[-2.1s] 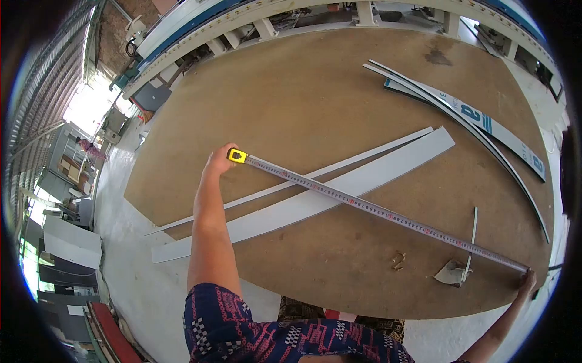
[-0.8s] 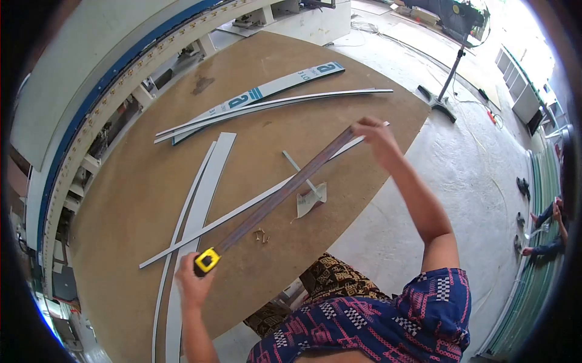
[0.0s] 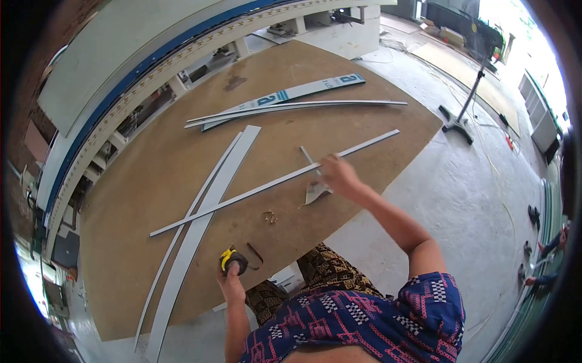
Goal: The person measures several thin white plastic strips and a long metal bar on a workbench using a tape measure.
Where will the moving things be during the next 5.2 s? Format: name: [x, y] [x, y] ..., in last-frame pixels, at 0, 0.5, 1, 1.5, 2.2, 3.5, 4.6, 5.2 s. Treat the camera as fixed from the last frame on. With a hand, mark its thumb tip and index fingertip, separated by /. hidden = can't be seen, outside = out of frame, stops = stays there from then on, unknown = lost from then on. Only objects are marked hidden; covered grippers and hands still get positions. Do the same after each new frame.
yellow and black tape measure: [233, 261] [227, 267] [223, 275] [230, 264] [211, 291] [225, 287] [247, 239] [257, 207]
thin white strip: [271, 184] [268, 186] [256, 203] [235, 237] [243, 218] [249, 226] [266, 204] [273, 173]
metal angle gauge with ruler: [316, 184] [316, 184] [316, 184] [316, 184] [316, 184] [319, 198] stops
left hand: [235, 264]/[227, 255] [224, 271]/[223, 264] [203, 276]/[219, 266] [211, 252]/[219, 236] [188, 280]/[195, 266] [206, 279]/[214, 269] [234, 228]/[248, 224] [243, 194]/[255, 191]
right hand: [321, 178]/[321, 163] [347, 162]/[342, 150] [343, 189]/[351, 185] [347, 207]/[356, 210] [339, 193]/[340, 169] [335, 207]/[321, 198] [335, 153]/[332, 153] [332, 167]/[331, 163]

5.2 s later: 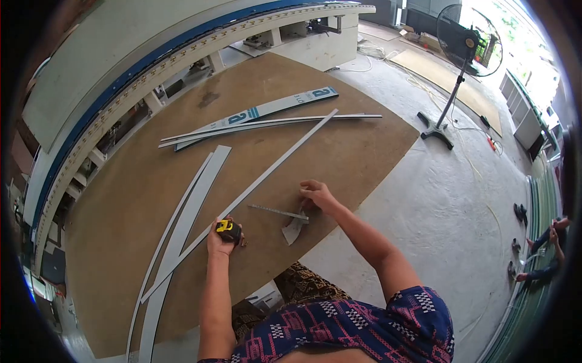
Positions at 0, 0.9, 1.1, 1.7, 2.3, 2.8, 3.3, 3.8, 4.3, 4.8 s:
yellow and black tape measure: [228, 231] [227, 235] [213, 254] [197, 310] [212, 313] [221, 308] [231, 279] [246, 271] [247, 268] [206, 246]
thin white strip: [244, 195] [240, 202] [239, 203] [237, 208] [239, 217] [259, 199] [265, 198] stops
left hand: [214, 218]/[226, 216] [214, 222]/[227, 223] [198, 238]/[213, 237] [180, 299]/[191, 296] [200, 311]/[209, 306] [211, 309]/[219, 299] [240, 286]/[229, 272] [256, 278]/[242, 263] [255, 277]/[244, 260] [209, 257]/[202, 240]
right hand: [302, 189]/[301, 185] [302, 189]/[301, 186] [303, 189]/[303, 185] [265, 199]/[262, 180] [255, 199]/[253, 192] [271, 199]/[273, 192] [247, 251]/[247, 244] [257, 261]/[257, 262] [274, 249]/[281, 245] [384, 149]/[384, 150]

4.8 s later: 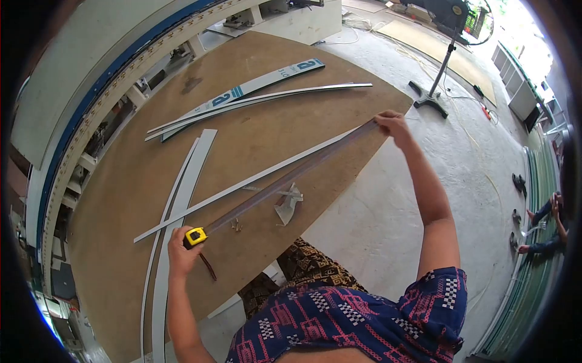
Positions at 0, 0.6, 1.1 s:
yellow and black tape measure: [195, 237] [206, 217] [206, 211]
left hand: [201, 247]/[192, 231] [210, 231]/[203, 217] [209, 226]/[202, 210]

